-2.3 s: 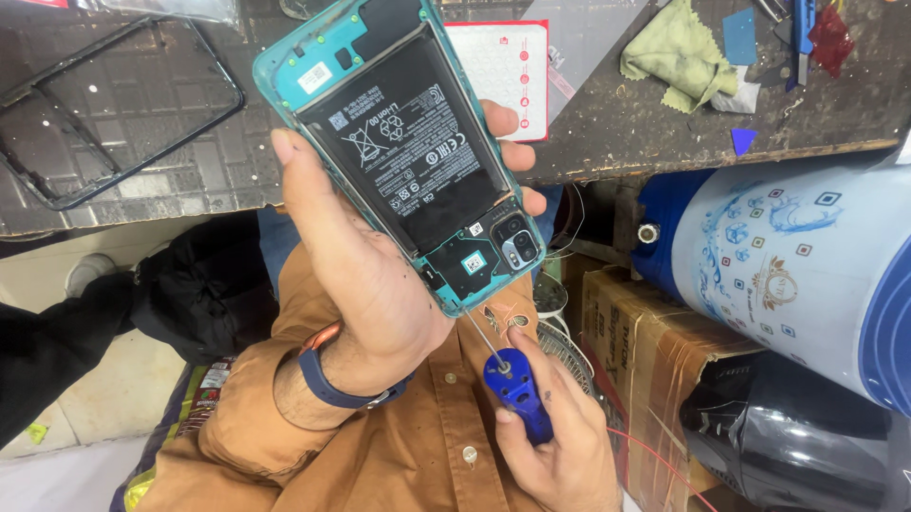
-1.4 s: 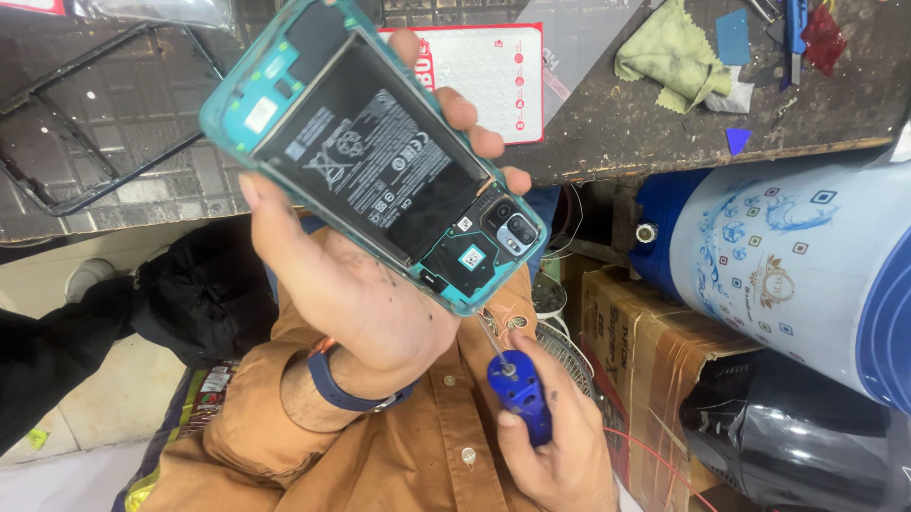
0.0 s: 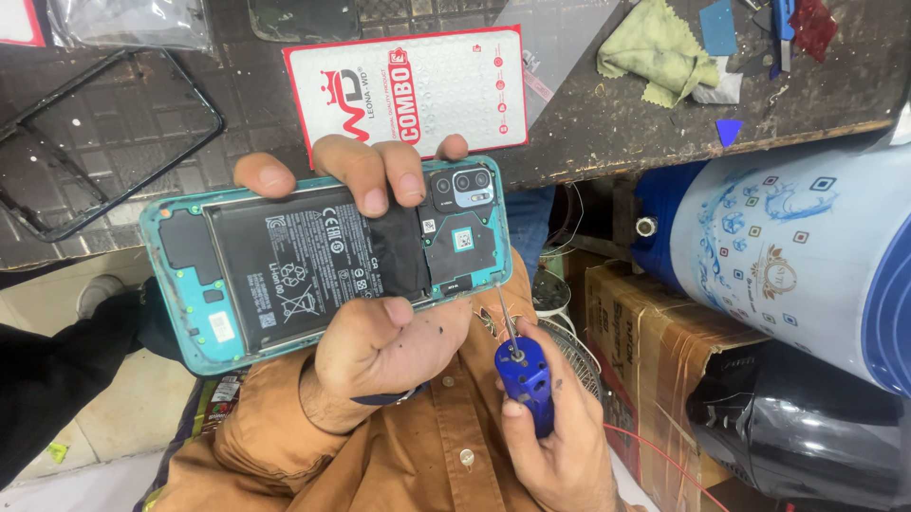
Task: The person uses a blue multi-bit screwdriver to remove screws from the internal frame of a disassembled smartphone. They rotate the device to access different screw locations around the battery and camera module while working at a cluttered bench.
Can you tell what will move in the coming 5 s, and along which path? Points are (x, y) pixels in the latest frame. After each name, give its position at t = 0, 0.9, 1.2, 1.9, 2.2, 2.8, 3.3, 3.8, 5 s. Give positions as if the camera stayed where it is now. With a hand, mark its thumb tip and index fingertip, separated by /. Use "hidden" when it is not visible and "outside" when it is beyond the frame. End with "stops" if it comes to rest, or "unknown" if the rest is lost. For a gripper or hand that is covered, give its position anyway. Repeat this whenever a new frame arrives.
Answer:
teal opened smartphone: (327, 265) (333, 266) (335, 269) (343, 270) (345, 268) (345, 268) (355, 265) (494, 287) (526, 302)
blue electric screwdriver tool: (525, 381) (521, 379) (518, 380) (516, 377) (516, 375) (514, 376) (536, 372) (663, 359) (645, 381)
left hand: (406, 312)/(307, 215) (413, 310)/(315, 226) (414, 316)/(317, 231) (415, 315)/(316, 220) (420, 310)/(318, 219) (422, 311)/(317, 221) (385, 299)/(325, 212) (466, 377)/(490, 203) (534, 339)/(562, 251)
right hand: (509, 394)/(530, 327) (504, 393)/(524, 324) (501, 395)/(520, 324) (498, 392)/(516, 322) (498, 392)/(515, 320) (496, 390)/(514, 320) (513, 388)/(539, 320) (619, 362)/(646, 315) (607, 392)/(665, 324)

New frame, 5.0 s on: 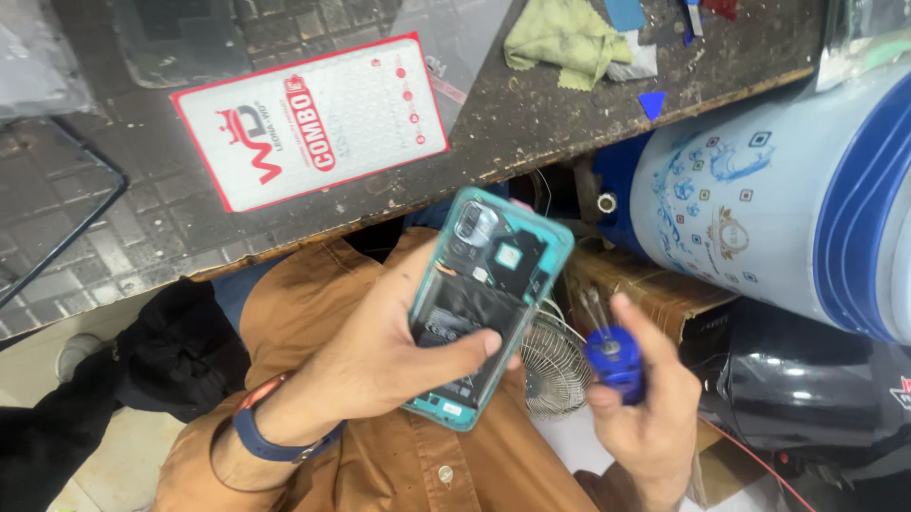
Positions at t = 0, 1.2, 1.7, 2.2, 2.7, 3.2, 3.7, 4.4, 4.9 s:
teal opened smartphone: (481, 307) (429, 271) (426, 270) (425, 269) (422, 269) (410, 262) (414, 265) stops
blue electric screwdriver tool: (616, 363) (572, 341) (571, 339) (568, 336) (563, 336) (556, 339) (563, 333) stops
left hand: (493, 343)/(510, 249) (450, 291)/(454, 217) (450, 289)/(454, 219) (446, 291)/(447, 217) (444, 291)/(446, 218) (435, 284)/(436, 205) (438, 284)/(440, 215) stops
right hand: (580, 380)/(629, 303) (548, 356)/(562, 289) (546, 353)/(562, 286) (543, 356)/(559, 285) (540, 352)/(555, 282) (534, 357)/(547, 283) (539, 353)/(555, 278) (543, 358)/(554, 282) (543, 359)/(554, 283)

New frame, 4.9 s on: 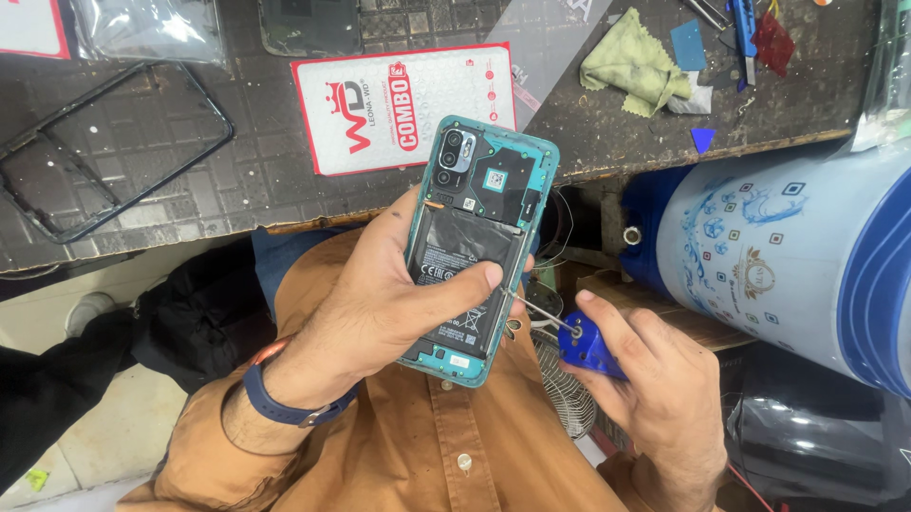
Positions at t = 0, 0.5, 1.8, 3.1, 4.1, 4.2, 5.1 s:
teal opened smartphone: (470, 250) (469, 251) (468, 250) (466, 241) (446, 215) (444, 213) (454, 222)
blue electric screwdriver tool: (589, 346) (595, 342) (584, 346) (576, 359) (579, 368) (582, 370) (568, 362)
left hand: (491, 271)/(497, 209) (491, 272)/(498, 213) (487, 271)/(494, 209) (487, 263)/(495, 203) (469, 240)/(467, 166) (469, 239)/(467, 170) (478, 249)/(472, 178)
right hand: (563, 367)/(586, 292) (564, 365)/(591, 288) (560, 368)/(582, 293) (557, 381)/(567, 309) (560, 390)/(569, 318) (560, 393)/(571, 318) (555, 382)/(561, 313)

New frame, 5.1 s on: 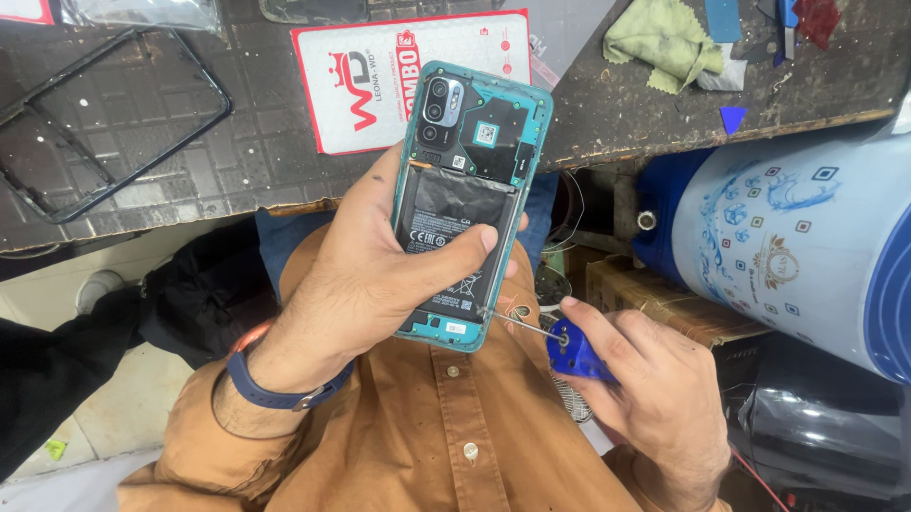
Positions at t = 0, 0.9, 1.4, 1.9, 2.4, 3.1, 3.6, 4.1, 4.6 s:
teal opened smartphone: (464, 206) (463, 205) (460, 197) (463, 207) (465, 208) (466, 209) (465, 206) (450, 199) (437, 185)
blue electric screwdriver tool: (578, 351) (579, 350) (557, 366) (573, 353) (570, 357) (570, 358) (570, 357) (567, 346) (558, 327)
left hand: (489, 235)/(483, 160) (486, 236)/(485, 160) (485, 230)/(481, 154) (485, 239)/(481, 158) (488, 239)/(487, 157) (490, 239)/(486, 157) (490, 235)/(482, 154) (483, 222)/(472, 141) (469, 200)/(467, 136)
right hand: (563, 371)/(572, 301) (562, 371)/(574, 299) (544, 390)/(545, 315) (555, 375)/(564, 300) (555, 383)/(561, 303) (553, 383)/(562, 304) (553, 383)/(565, 304) (546, 370)/(559, 291) (539, 357)/(554, 274)

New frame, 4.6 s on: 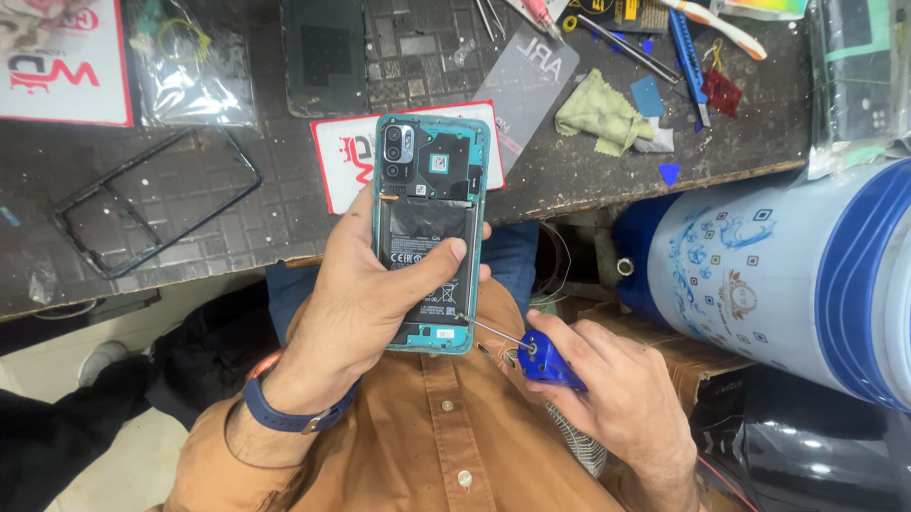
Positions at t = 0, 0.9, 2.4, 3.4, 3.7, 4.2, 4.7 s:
teal opened smartphone: (428, 233) (422, 208) (375, 177) (366, 175) (363, 175) stops
blue electric screwdriver tool: (547, 361) (529, 357) (514, 354) (512, 352) (498, 359) stops
left hand: (456, 244)/(452, 193) (457, 214)/(444, 161) (415, 178)/(404, 131) (408, 175)/(391, 127) (408, 177)/(384, 127) stops
right hand: (532, 393)/(539, 311) (515, 387)/(518, 307) (489, 369)/(509, 302) (488, 367)/(509, 300) (475, 376)/(492, 310) (482, 369)/(503, 304) (481, 372)/(500, 308)

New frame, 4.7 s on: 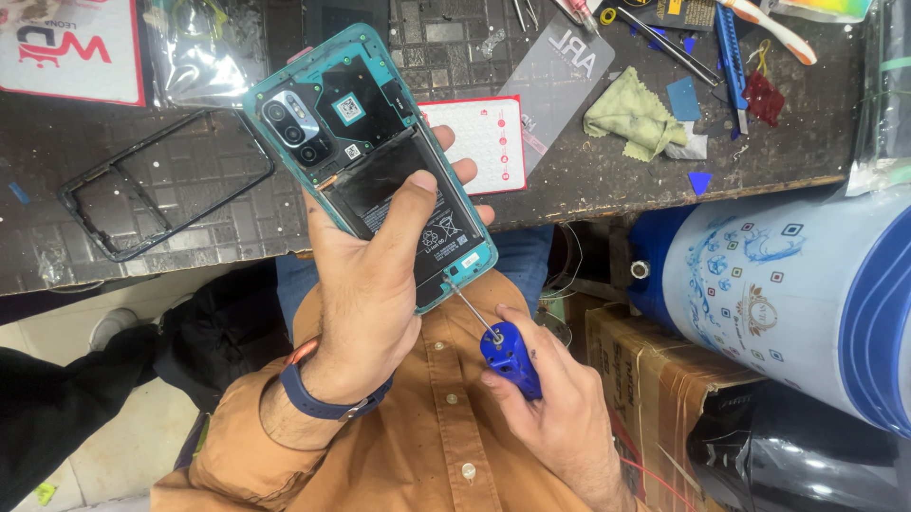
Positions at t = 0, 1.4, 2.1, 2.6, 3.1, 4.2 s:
teal opened smartphone: (373, 168) (366, 166) (411, 197) (430, 204) (440, 214) (472, 229)
blue electric screwdriver tool: (510, 358) (499, 368) (495, 389) (502, 423) (491, 396) (512, 412)
left hand: (422, 175)/(397, 119) (413, 174)/(401, 125) (445, 209)/(432, 149) (470, 218)/(467, 163) (481, 220)/(489, 177) (514, 245)/(475, 195)
right hand: (487, 372)/(510, 310) (475, 384)/(495, 319) (459, 391)/(505, 346) (459, 438)/(499, 370) (450, 402)/(499, 348) (493, 378)/(510, 357)

